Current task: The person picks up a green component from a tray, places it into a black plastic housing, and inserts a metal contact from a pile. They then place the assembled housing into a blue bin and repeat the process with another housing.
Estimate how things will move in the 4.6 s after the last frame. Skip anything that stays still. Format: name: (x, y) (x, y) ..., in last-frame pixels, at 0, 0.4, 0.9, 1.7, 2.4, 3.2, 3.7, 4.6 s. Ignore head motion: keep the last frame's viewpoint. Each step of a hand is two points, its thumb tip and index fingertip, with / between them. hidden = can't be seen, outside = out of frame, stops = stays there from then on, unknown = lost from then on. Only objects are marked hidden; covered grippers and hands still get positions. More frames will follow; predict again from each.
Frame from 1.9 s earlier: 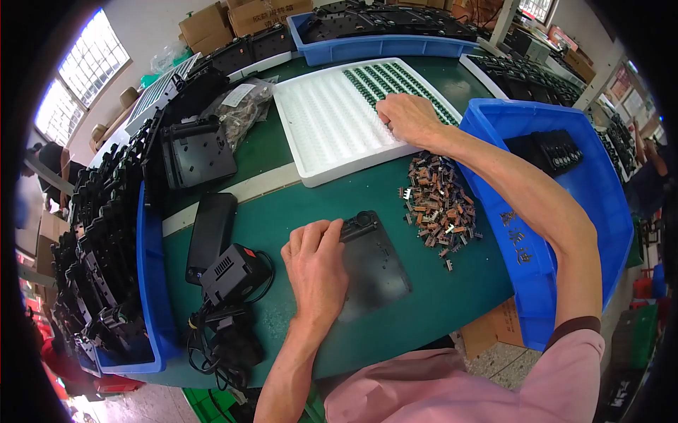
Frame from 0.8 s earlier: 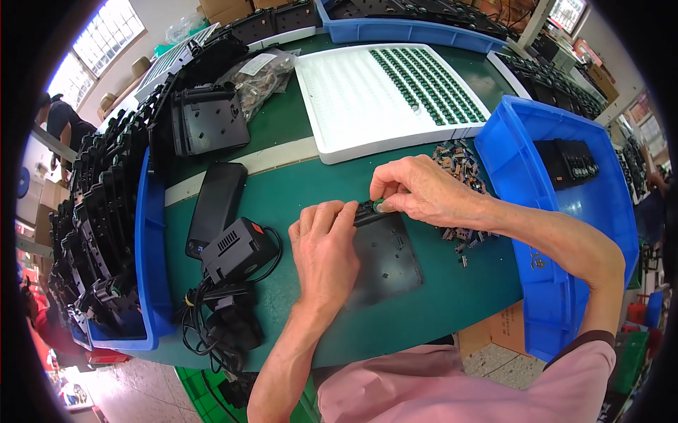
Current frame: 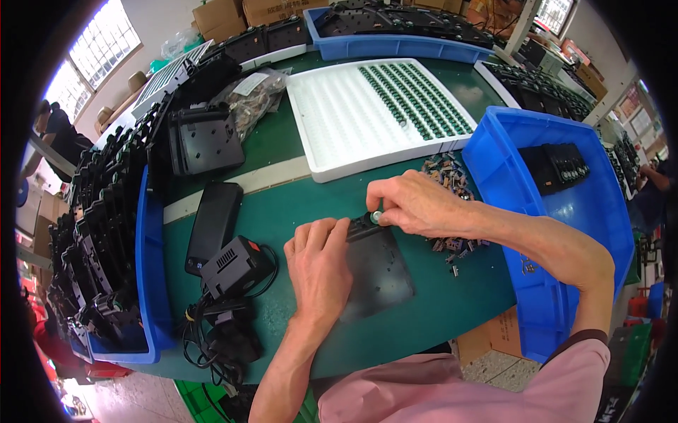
small metal contact switch: hidden hidden hidden hidden hidden hidden (403, 234) (392, 250)
right hand: (385, 223)/(381, 211) (379, 222)/(381, 210) (387, 220)/(375, 212) (380, 218)/(374, 212) (428, 227)/(421, 216) (416, 230)/(414, 224) (410, 235)/(398, 232) (399, 259)/(391, 247)

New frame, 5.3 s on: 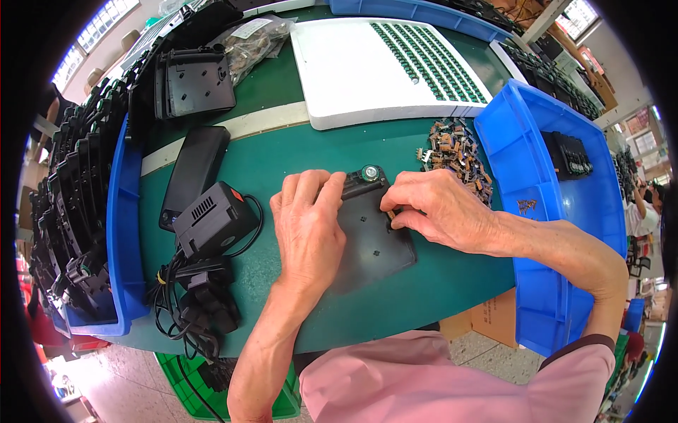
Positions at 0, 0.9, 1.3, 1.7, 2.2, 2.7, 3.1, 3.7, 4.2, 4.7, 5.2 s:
black plastic housing: (368, 228) (369, 229) (367, 227) (376, 234) (369, 236) (576, 131) (540, 155) (527, 152) stops
green round component: (371, 172) (372, 173) (367, 168) (380, 175) (386, 180) (615, 145) (571, 166) (558, 164) (558, 162) hidden hidden
small metal contact switch: (391, 215) (391, 215) (389, 212) (398, 221) (401, 227) (593, 157) (548, 173) (535, 169) stops
left hand: (326, 210)/(342, 179) (329, 206)/(340, 178) (323, 206)/(336, 175) (333, 210)/(347, 179) (329, 205)/(324, 160) (330, 199)/(312, 162) (331, 208)/(331, 171) (348, 221)/(347, 186) (356, 233)/(357, 201) (360, 237)/(361, 205) (357, 235)/(360, 206)
right hand: (399, 224)/(396, 212) (400, 223)/(394, 212) (399, 218)/(398, 203) (390, 192)/(380, 156) (400, 191)/(385, 168) (604, 154)/(604, 137) (566, 173)/(572, 165) (554, 171)/(561, 163) (555, 169)/(560, 161) (548, 163)/(558, 155) (547, 159)/(556, 158)

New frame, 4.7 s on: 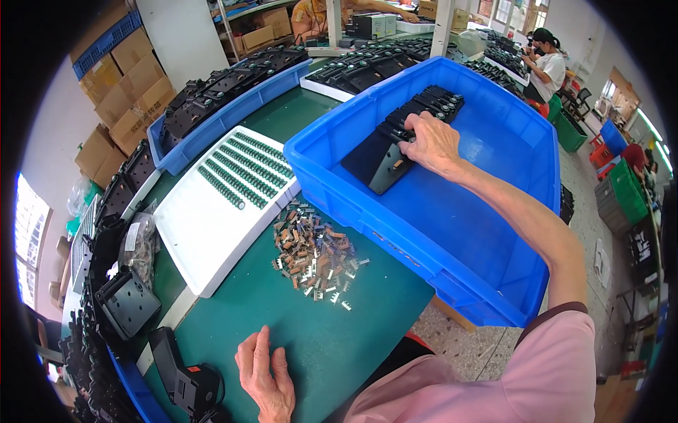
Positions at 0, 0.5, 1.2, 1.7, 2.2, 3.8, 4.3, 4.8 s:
black plastic housing: (127, 302) (127, 302) (127, 302) (127, 302) (127, 302) (259, 349) (280, 337) (285, 338)
left hand: (279, 348)/(264, 329) (279, 347)/(266, 328) (285, 347)/(273, 329) (304, 342)/(290, 321) (316, 338)/(305, 315) (253, 343)/(223, 319) (262, 337)/(240, 317) (258, 338)/(244, 319)
right hand: (405, 146)/(410, 129) (403, 142)/(411, 132) (402, 141)/(409, 126) (284, 247)/(266, 232) (147, 292)/(124, 267) (275, 307)/(255, 307) (233, 234)/(222, 229) (254, 191)/(250, 194)

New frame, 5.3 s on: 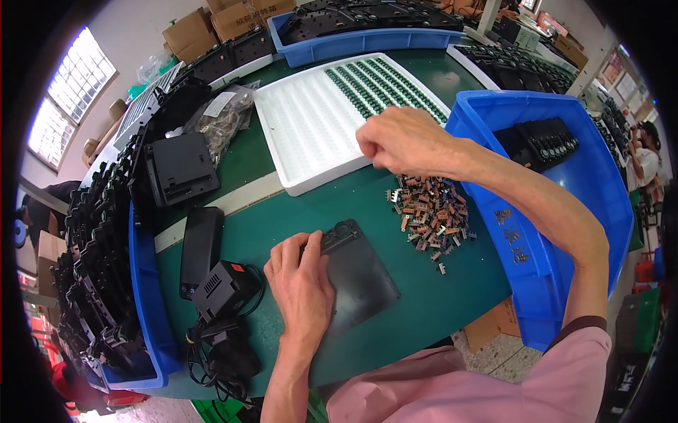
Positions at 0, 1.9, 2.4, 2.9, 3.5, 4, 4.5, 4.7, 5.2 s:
green round component: hidden hidden hidden hidden (373, 119) (359, 114) (347, 228) stops
right hand: (383, 158)/(379, 154) (367, 229)/(361, 224) (386, 243)/(379, 237) (395, 164)/(395, 160) (387, 121)/(376, 118) (360, 123)/(353, 116) (351, 226)/(353, 219) (359, 229)/(362, 221) (356, 232)/(352, 224)

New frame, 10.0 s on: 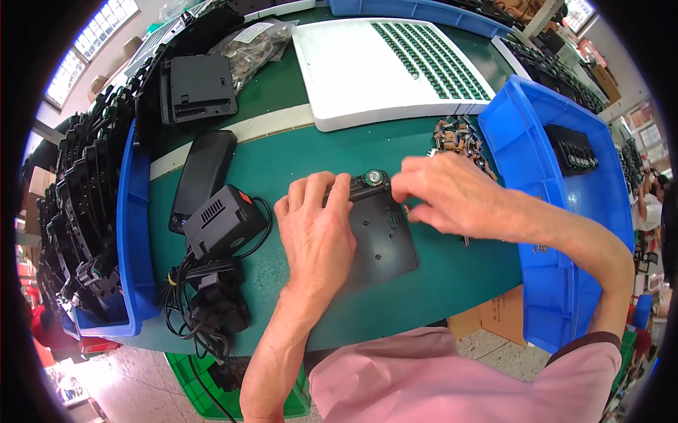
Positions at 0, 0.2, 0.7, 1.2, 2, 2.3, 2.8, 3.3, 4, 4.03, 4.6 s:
green round component: (374, 178) (374, 176) (375, 176) (373, 176) (371, 175) (370, 175) (367, 173) (365, 172) (370, 169) (368, 172) (392, 173)
small metal contact switch: (408, 210) (409, 210) (395, 215) (395, 218) (393, 219) (392, 216) (391, 219) (390, 214) (391, 213) (389, 214) (410, 214)
right hand: (415, 214)/(406, 196) (421, 218)/(411, 203) (404, 219)/(401, 211) (401, 225)/(400, 213) (403, 224)/(399, 215) (406, 223)/(400, 212) (409, 223)/(404, 217) (401, 221)/(402, 211) (397, 194)/(402, 184) (400, 192)/(401, 178) (412, 177)/(387, 144)

